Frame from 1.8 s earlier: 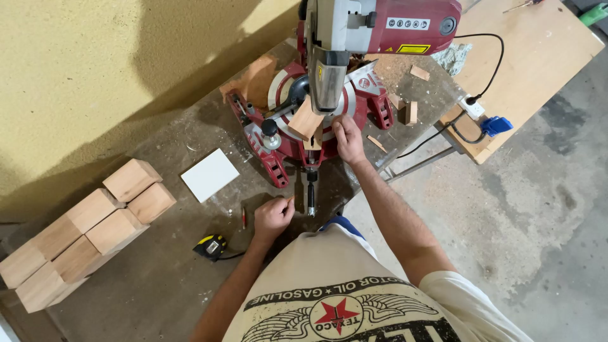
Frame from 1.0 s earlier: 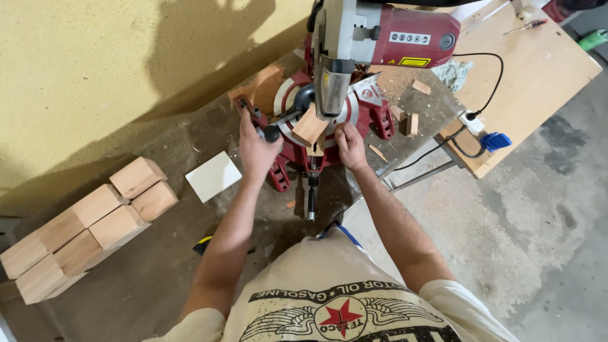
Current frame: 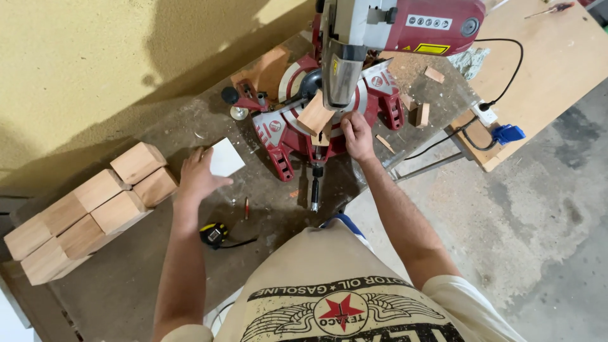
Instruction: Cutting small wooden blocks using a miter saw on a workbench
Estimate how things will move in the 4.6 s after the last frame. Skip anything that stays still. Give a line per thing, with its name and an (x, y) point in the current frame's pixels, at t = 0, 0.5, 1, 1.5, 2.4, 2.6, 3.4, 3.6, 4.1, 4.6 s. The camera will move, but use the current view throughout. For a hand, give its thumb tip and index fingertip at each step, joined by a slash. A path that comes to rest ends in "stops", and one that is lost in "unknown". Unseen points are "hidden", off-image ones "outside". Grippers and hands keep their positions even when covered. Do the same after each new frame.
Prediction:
white square block: (221, 160) (208, 157) (202, 161) stops
thin wood sliver: (385, 143) (387, 138) (388, 133) stops
left hand: (234, 184)/(211, 150) (218, 173)/(199, 154) (291, 210)/(288, 205) (355, 218)/(352, 187) (295, 194)/(285, 206) (289, 191)/(282, 202) stops
right hand: (344, 117)/(341, 125) (371, 131)/(370, 129) (388, 136)/(391, 136) (348, 168)/(309, 175) (341, 171)/(348, 185) stops

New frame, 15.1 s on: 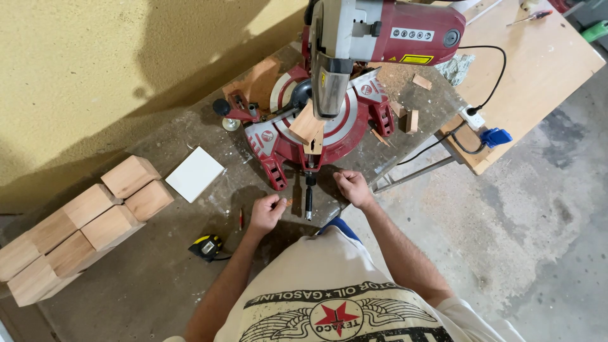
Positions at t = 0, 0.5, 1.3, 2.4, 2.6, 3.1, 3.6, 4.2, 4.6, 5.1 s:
red and grey miter saw: (332, 89) (332, 89) (332, 89) (332, 89) (332, 89) (330, 91) (337, 91) (344, 71) (351, 59) (344, 61)
left hand: (285, 200)/(280, 212) (286, 200)/(280, 213) (287, 200)/(283, 211) (289, 202)/(285, 211) (287, 200)/(285, 203) (288, 170)/(253, 155) (287, 170)/(255, 153) (286, 170)/(253, 151) (290, 165)/(255, 147) (288, 160)/(249, 145)
right hand: (335, 174)/(340, 189) (335, 173)/(340, 188) (335, 174)/(339, 188) (335, 174)/(338, 188) (333, 175)/(336, 188) (314, 181)/(300, 198) (320, 182)/(315, 190) (358, 169)/(358, 179) (381, 145)/(383, 157) (380, 155)/(399, 113)

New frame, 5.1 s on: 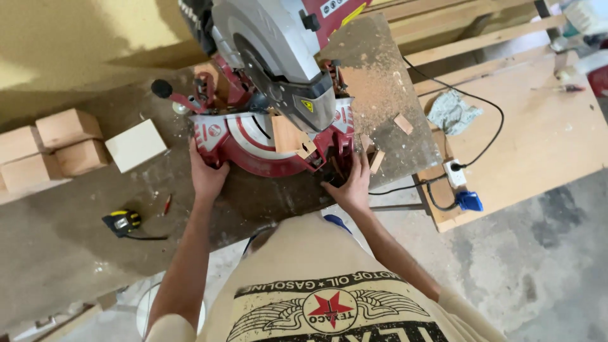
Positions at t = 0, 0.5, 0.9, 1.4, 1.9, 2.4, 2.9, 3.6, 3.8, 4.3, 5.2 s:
light wooden block: (287, 133) (287, 133) (287, 133) (287, 129) (261, 129) (266, 127) (270, 126) (275, 127) (274, 126) (274, 134) (269, 129)
left hand: (228, 162)/(191, 134) (225, 161)/(190, 138) (251, 163)/(231, 146) (288, 158)/(276, 119) (252, 133)/(251, 127) (263, 134)/(245, 122) (279, 147)/(254, 118) (283, 149)/(262, 120) (286, 147)/(262, 121) (269, 141)/(263, 130) (279, 149)/(246, 116)
right hand: (323, 186)/(355, 151) (315, 187)/(351, 154) (316, 192)/(344, 161) stops

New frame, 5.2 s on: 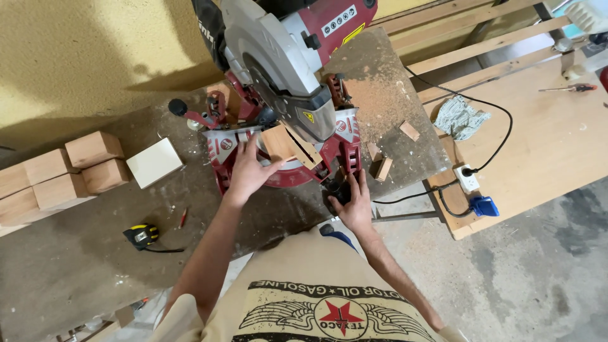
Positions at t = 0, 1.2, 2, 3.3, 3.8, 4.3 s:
left hand: (287, 161)/(256, 132) (281, 158)/(271, 135) (282, 159)/(273, 137) stops

